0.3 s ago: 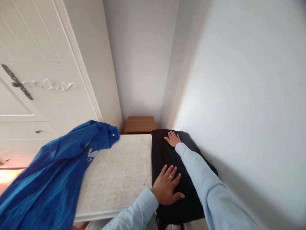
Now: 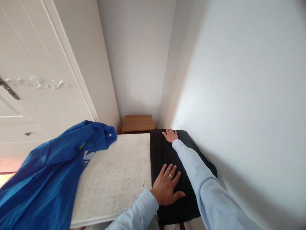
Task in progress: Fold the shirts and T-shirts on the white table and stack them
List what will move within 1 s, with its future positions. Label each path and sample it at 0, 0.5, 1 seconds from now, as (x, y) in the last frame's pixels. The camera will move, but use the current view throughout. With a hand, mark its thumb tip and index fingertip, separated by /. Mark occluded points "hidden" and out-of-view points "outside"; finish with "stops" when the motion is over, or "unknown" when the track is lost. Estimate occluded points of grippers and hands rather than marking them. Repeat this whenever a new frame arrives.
left hand: (185, 197)/(182, 173) (185, 194)/(181, 173) (182, 189)/(180, 176)
right hand: (163, 132)/(165, 130) (180, 151)/(183, 144) (189, 156)/(193, 150)

